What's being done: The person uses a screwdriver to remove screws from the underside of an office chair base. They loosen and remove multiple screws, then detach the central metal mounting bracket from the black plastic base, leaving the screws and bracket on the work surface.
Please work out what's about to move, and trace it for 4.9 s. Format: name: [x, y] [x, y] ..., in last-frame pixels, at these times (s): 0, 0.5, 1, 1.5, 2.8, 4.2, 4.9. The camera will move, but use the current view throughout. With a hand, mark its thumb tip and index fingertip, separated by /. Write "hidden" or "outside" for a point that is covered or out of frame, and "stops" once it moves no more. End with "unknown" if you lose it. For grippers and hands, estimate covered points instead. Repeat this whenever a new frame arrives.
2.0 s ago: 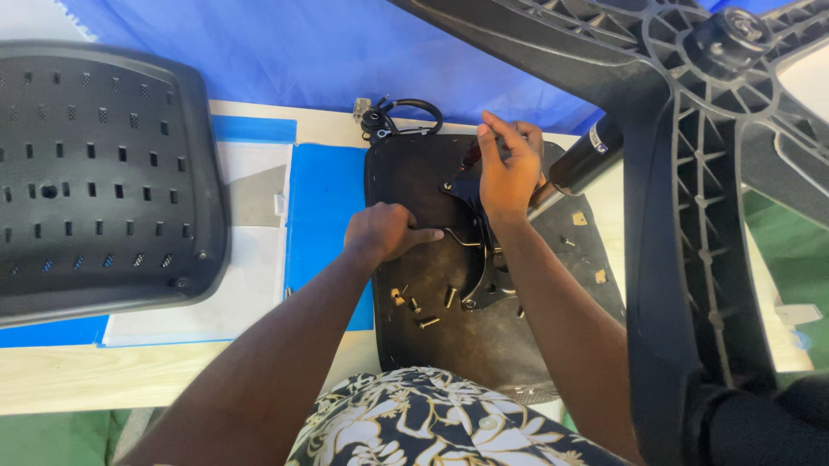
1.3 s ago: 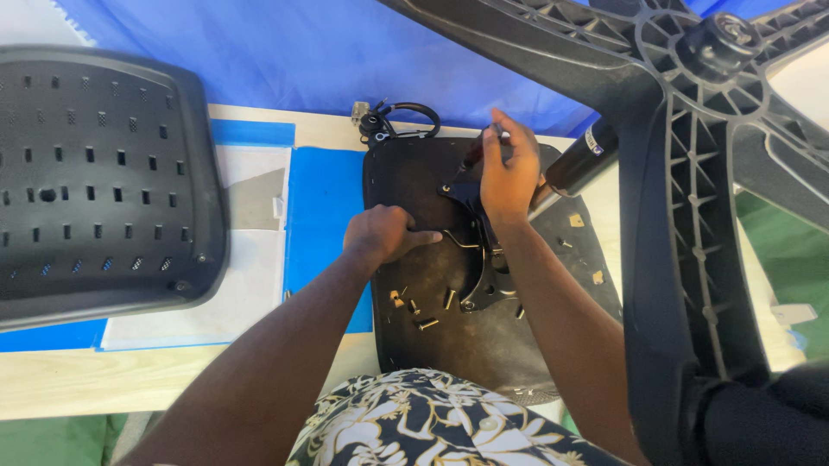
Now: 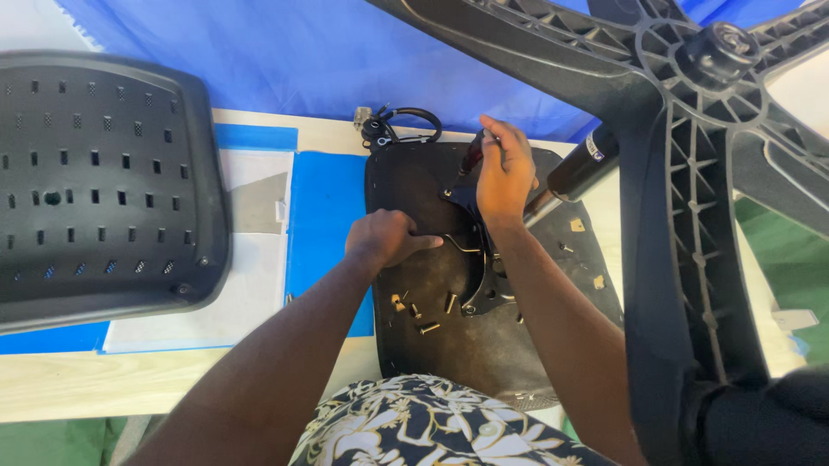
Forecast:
left hand: [443, 243]/[413, 242] [444, 238]/[415, 228] [590, 235]/[602, 278] [626, 227]/[617, 282] [602, 218]/[619, 271] [441, 260]/[423, 239] [440, 259]/[423, 237]
right hand: [488, 134]/[482, 117] [494, 134]/[486, 116] [498, 128]/[493, 115] [495, 130]/[494, 116] [488, 132]/[499, 112] [489, 124]/[485, 111] [477, 133]/[484, 120]

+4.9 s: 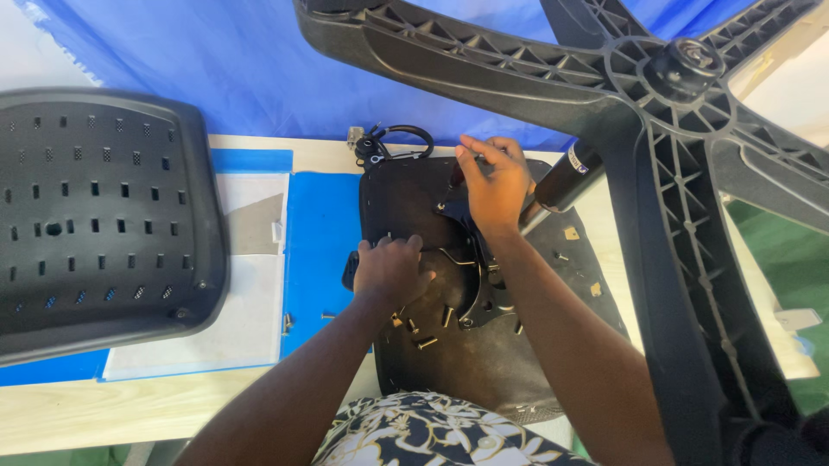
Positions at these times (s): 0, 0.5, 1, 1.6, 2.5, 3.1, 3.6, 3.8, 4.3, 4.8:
right hand: [460, 153]/[466, 139] [460, 154]/[465, 139] [461, 156]/[468, 142] [460, 156]/[466, 140] [477, 149]/[473, 130] [473, 151]/[470, 137] [472, 148]/[475, 132] [470, 149]/[470, 135] [474, 153]/[473, 132] [468, 151]/[470, 130]

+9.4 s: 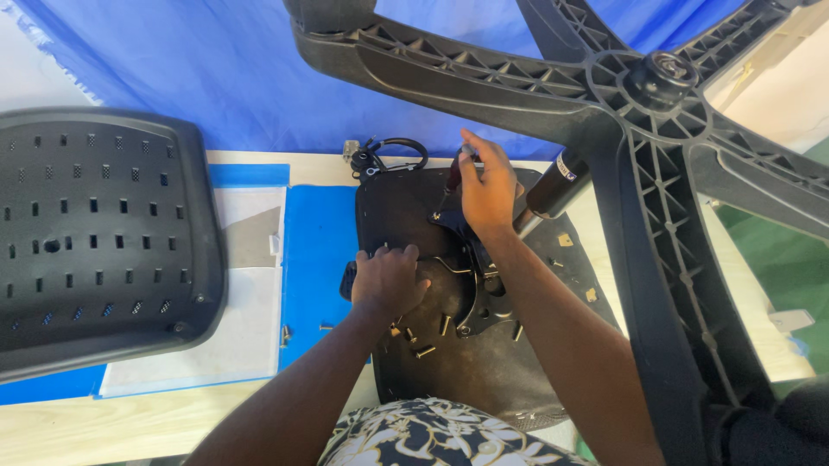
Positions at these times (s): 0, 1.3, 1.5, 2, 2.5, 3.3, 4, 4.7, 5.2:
red and black screwdriver: [455, 176] [457, 177] [454, 181] [452, 180] [468, 174] [467, 216] [469, 249] [467, 264] [465, 249]
left hand: [426, 285]/[409, 264] [426, 285]/[409, 263] [426, 285]/[409, 262] [427, 285]/[409, 263] [427, 286]/[408, 264] [447, 285]/[409, 266] [438, 287]/[409, 267] stops
right hand: [464, 155]/[463, 131] [467, 155]/[461, 135] [452, 163]/[456, 149] [452, 164]/[456, 150] [485, 155]/[484, 136] [443, 179]/[455, 177] [430, 230]/[435, 215] [438, 217]/[445, 214] [435, 221]/[445, 215]

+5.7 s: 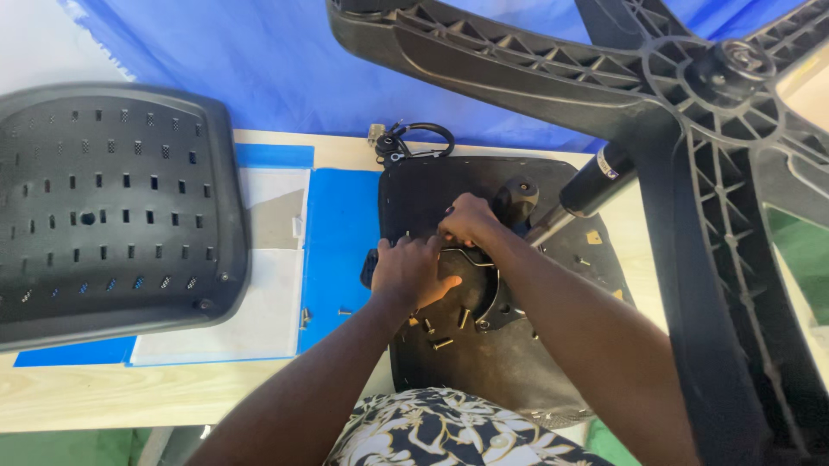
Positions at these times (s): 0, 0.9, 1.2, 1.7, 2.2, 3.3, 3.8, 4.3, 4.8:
red and black screwdriver: [482, 236] [494, 257] [528, 261] [618, 224] [603, 181] [734, 197] [758, 199] [765, 194] [772, 199]
black five-legged chair base: [716, 88] [719, 70] [740, 74] [694, 59] [775, 63] outside stops
black chair seat with metal bracket: [506, 282] [506, 282] [503, 281] [513, 297] [527, 283] [533, 286] stops
left hand: [459, 282]/[441, 241] [457, 277]/[437, 242] [465, 266]/[461, 229] [515, 296]/[494, 252] [540, 294]/[520, 247] [537, 295]/[522, 249] [542, 289]/[517, 250] [537, 287]/[514, 247] [541, 292]/[509, 261]
right hand: [441, 231]/[450, 231] [472, 220]/[480, 208] [517, 222]/[522, 210] [618, 209]/[617, 198] [597, 168]/[607, 157] [701, 190]/[808, 152] [714, 190]/outside [716, 184]/outside [717, 188]/outside

